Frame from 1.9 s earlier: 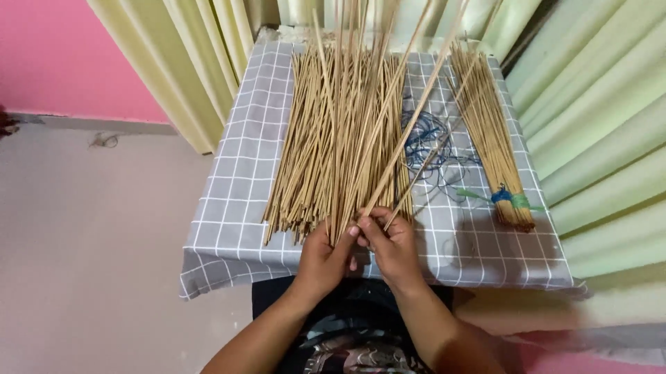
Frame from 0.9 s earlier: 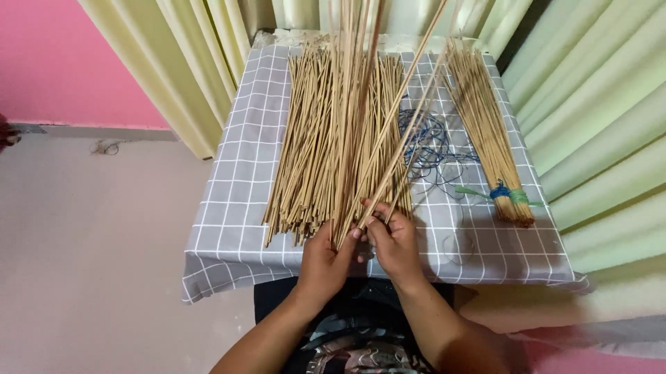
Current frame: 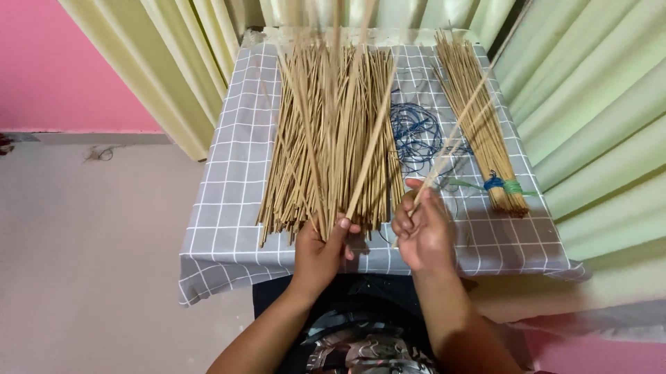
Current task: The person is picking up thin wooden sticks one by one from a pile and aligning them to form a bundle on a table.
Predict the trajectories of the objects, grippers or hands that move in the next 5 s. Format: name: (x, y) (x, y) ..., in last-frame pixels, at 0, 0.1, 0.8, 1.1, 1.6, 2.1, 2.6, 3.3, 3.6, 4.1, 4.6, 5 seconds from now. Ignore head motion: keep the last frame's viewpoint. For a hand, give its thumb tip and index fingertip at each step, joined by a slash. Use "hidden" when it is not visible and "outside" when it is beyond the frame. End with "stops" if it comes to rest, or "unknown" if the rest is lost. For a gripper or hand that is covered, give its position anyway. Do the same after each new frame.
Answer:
bundle of thin wooden sticks: (453, 140) (448, 125) (431, 152) (417, 153) (442, 155) (430, 146) (436, 155) (455, 154) (456, 153) (437, 145) (448, 146) (468, 145)
handful of thin wooden sticks: (333, 119) (333, 120) (348, 112) (386, 134) (360, 127) (357, 128) (363, 125) (365, 123) (368, 121) (382, 126) (371, 128) (374, 128)
left hand: (345, 220)/(346, 220) (349, 222)/(348, 221) (349, 225)/(356, 232) (368, 233)/(364, 243) (355, 224)/(349, 241) (357, 228)/(353, 238) (361, 231)/(356, 246) (359, 231)/(351, 252) (357, 229)/(354, 253) (360, 233)/(359, 241) (352, 230)/(357, 239) (348, 230)/(357, 237)
right hand: (428, 191)/(412, 182) (417, 195)/(404, 186) (396, 197)/(383, 202) (365, 212)/(365, 213) (403, 198)/(386, 200) (390, 200)/(381, 199) (380, 205)/(376, 204) (406, 197)/(389, 200) (393, 202)/(379, 204) (365, 214)/(366, 208) (392, 204)/(391, 203) (407, 201)/(394, 199)

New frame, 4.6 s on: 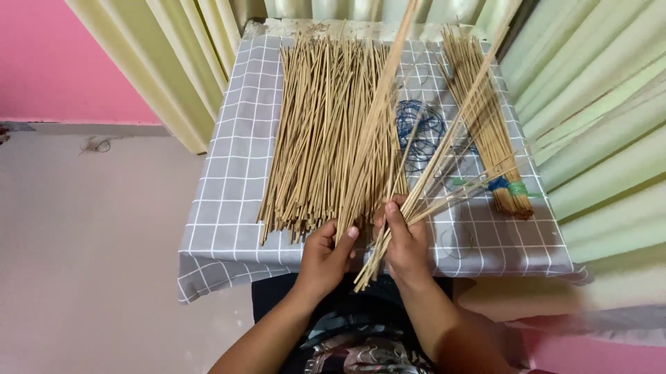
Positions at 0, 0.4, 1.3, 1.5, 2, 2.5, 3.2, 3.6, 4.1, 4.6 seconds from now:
bundle of thin wooden sticks: (453, 145) (473, 144) (477, 142) (489, 143) (492, 133) (492, 133) (496, 140) (489, 137) (497, 158) (587, 169)
handful of thin wooden sticks: (375, 125) (377, 125) (387, 127) (403, 126) (411, 132) (413, 132) (427, 145) (436, 131) hidden hidden
left hand: (352, 229)/(358, 238) (349, 229)/(358, 236) (360, 231)/(366, 244) (367, 236)/(369, 239) (360, 232)/(369, 239) (359, 233)/(362, 256) (369, 241)/(369, 257) (360, 234)/(360, 262) (386, 269)/(366, 269) (380, 283)/(362, 284)
right hand: (394, 203)/(393, 202) (409, 200)/(396, 198) (392, 203)/(380, 202) (394, 203)/(383, 197) (382, 206)/(373, 206) (377, 210)/(372, 210) (383, 209)/(381, 204) (380, 212)/(378, 209) (390, 209)/(380, 224) (520, 179)/(487, 198)

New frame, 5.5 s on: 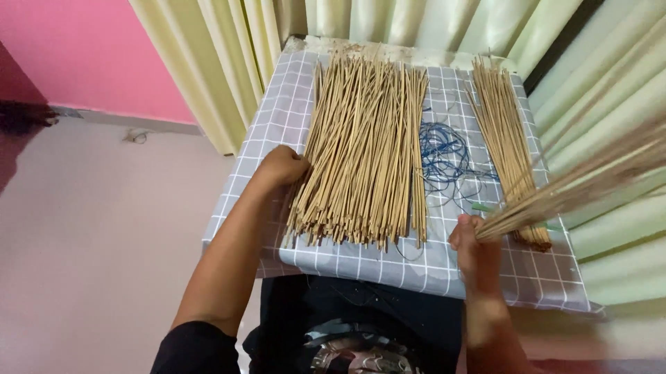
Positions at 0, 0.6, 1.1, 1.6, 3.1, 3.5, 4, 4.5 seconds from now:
bundle of thin wooden sticks: (588, 182) (582, 186) (577, 188) (568, 190) (504, 115) (489, 129) (515, 144) (534, 161)
handful of thin wooden sticks: (310, 145) (299, 133) (308, 94) (247, 81) (387, 131) (392, 133) (407, 150) (398, 153)
left hand: (306, 164)/(299, 168) (298, 154)/(304, 160) (298, 136)/(306, 145) (270, 139)/(284, 146) (355, 233)/(364, 242) (361, 233)/(371, 242) (367, 240)/(374, 249) (366, 243)/(373, 246)
right hand: (468, 211)/(457, 241) (475, 207)/(462, 239) (478, 206)/(462, 239) (476, 209)/(463, 239) (384, 218)/(369, 215) (400, 217)/(383, 229) (381, 224)/(381, 224) (403, 217)/(396, 217)

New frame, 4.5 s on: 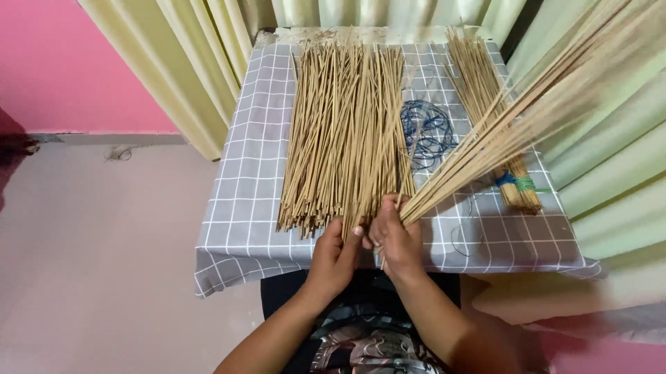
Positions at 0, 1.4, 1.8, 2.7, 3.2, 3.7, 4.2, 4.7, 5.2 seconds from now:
bundle of thin wooden sticks: (510, 125) (512, 122) (527, 128) (529, 129) (556, 143) (586, 164) (564, 142) (566, 121) (566, 133)
handful of thin wooden sticks: (377, 135) (417, 131) (423, 137) (438, 123) hidden hidden hidden hidden hidden
left hand: (357, 229)/(364, 232) (366, 234)/(377, 234) (366, 237)/(377, 252) (366, 237)/(375, 256) (394, 277)/(378, 273) (386, 285)/(376, 274) (328, 249)/(329, 241) (307, 148)/(287, 167) (287, 150)/(281, 157)
right hand: (390, 199)/(384, 199) (385, 201)/(383, 198) (393, 202)/(390, 192) (389, 204)/(380, 201) (402, 202)/(398, 225) (511, 190)/(497, 212) (455, 195)/(454, 220) (461, 195)/(465, 216) (461, 192)/(458, 219)

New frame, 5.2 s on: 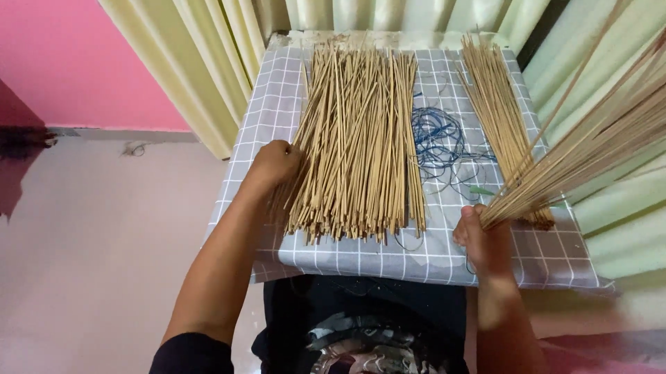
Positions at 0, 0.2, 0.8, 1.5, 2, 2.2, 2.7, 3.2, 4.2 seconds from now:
bundle of thin wooden sticks: (583, 151) (577, 153) (590, 158) (593, 154) (606, 141) (603, 130) (576, 105) (497, 111) (524, 124)
handful of thin wooden sticks: (299, 140) (304, 138) (303, 128) (246, 69) (226, 83) (239, 78) (355, 102) (373, 120) (390, 127)
left hand: (296, 152)/(290, 159) (307, 155)/(300, 159) (302, 146)/(296, 144) (256, 105)/(261, 113) (261, 163)/(270, 167) (254, 166)/(269, 172) (332, 197)/(351, 202) (368, 222)/(374, 241) (377, 232)/(379, 254)
right hand: (469, 204)/(465, 231) (472, 204)/(468, 233) (470, 206)/(467, 238) (478, 206)/(471, 235) (465, 212)/(469, 236) (483, 201)/(472, 236) (472, 179)/(456, 201) (375, 211)/(376, 212) (386, 212)/(388, 206)

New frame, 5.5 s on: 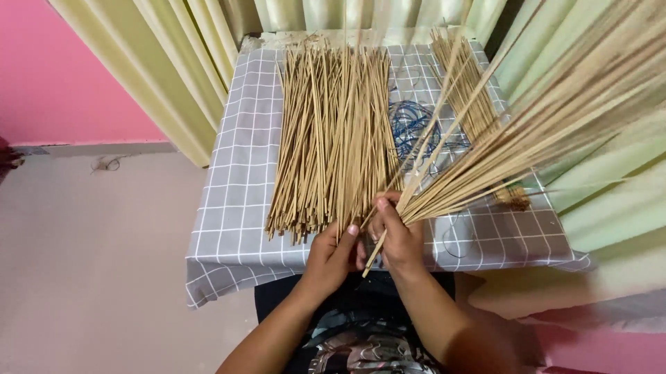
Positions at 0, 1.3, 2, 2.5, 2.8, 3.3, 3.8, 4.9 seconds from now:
bundle of thin wooden sticks: (520, 130) (528, 136) (517, 131) (521, 145) (520, 129) (525, 149) (496, 116) (497, 85)
handful of thin wooden sticks: (359, 130) (374, 136) (402, 131) (400, 126) (424, 131) hidden hidden hidden
left hand: (356, 225)/(367, 252) (351, 226)/(363, 247) (366, 237)/(367, 268) (362, 236)/(360, 270) (368, 243)/(367, 272) (383, 267)/(375, 282) (394, 271)/(386, 296) (421, 214)/(410, 147)
right hand: (385, 199)/(382, 194) (400, 194)/(393, 187) (385, 201)/(387, 201) (388, 200)/(389, 198) (387, 200)/(383, 189) (408, 223)/(381, 195) (420, 220)/(404, 238) (428, 191)/(420, 189)

